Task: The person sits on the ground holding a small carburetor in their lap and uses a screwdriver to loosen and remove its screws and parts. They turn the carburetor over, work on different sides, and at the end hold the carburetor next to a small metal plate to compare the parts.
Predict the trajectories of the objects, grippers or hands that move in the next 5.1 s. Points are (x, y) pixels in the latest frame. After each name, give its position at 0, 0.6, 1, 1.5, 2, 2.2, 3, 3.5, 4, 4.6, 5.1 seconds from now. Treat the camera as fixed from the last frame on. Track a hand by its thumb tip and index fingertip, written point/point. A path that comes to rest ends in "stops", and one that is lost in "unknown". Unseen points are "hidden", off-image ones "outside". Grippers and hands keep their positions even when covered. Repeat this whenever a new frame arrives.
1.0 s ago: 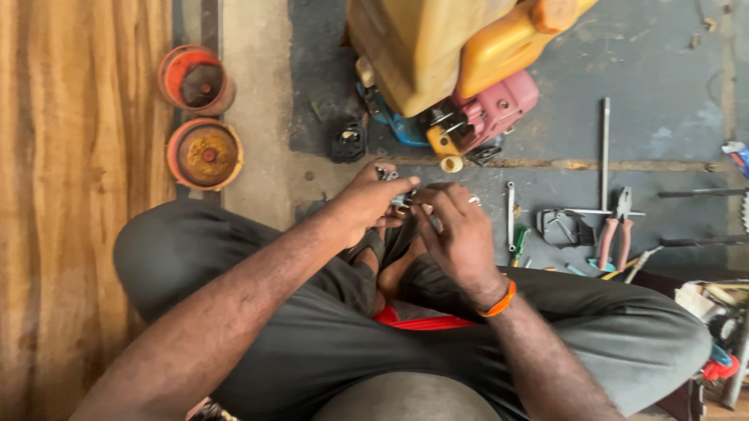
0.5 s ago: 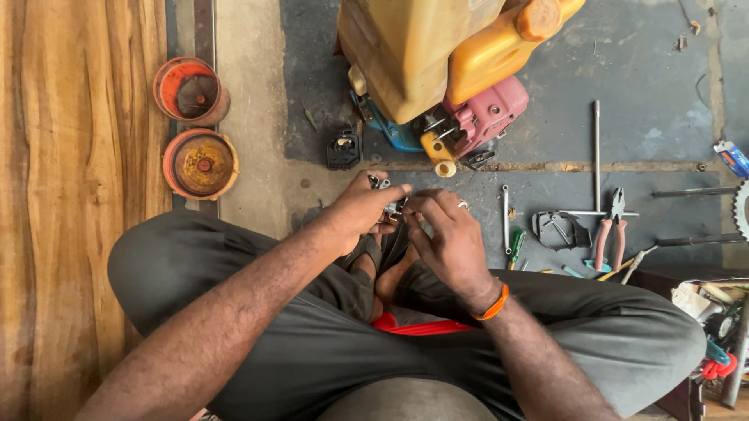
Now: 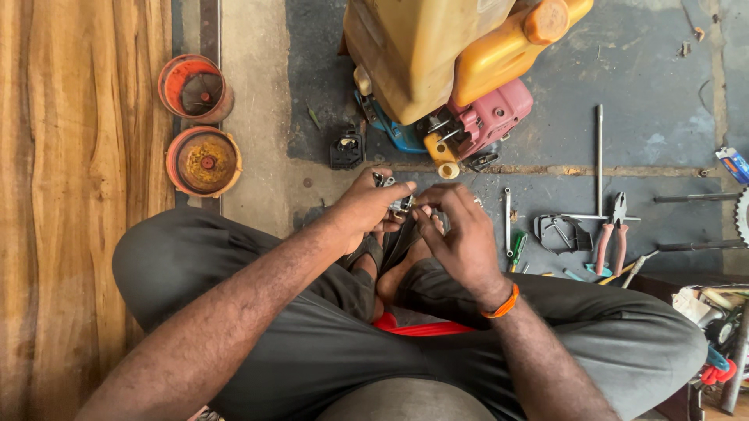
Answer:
small metal carburetor body: (397, 201) (398, 202) (402, 199) (407, 190) stops
small silver carburetor plate: hidden hidden hidden (425, 190) (432, 190) (434, 188) (442, 194) (457, 191) (463, 191) (475, 202) (479, 203)
left hand: (412, 186)/(391, 176) (415, 186)/(396, 177) (420, 187)/(400, 172) (419, 170)/(425, 178) (426, 175)/(432, 180) (424, 169)/(430, 174) (419, 170)/(428, 179) (412, 161)/(429, 169) (412, 163)/(430, 169) (414, 168)/(429, 169) (412, 169)/(424, 172)
right hand: (417, 217)/(423, 201) (417, 215)/(423, 199) (426, 221)/(431, 201) (429, 207)/(436, 194) (441, 204)/(441, 195) (441, 206)/(450, 181) (444, 204)/(446, 181) (478, 187)/(450, 169) (482, 189)/(453, 169) (496, 195)/(462, 179) (500, 195)/(466, 180)

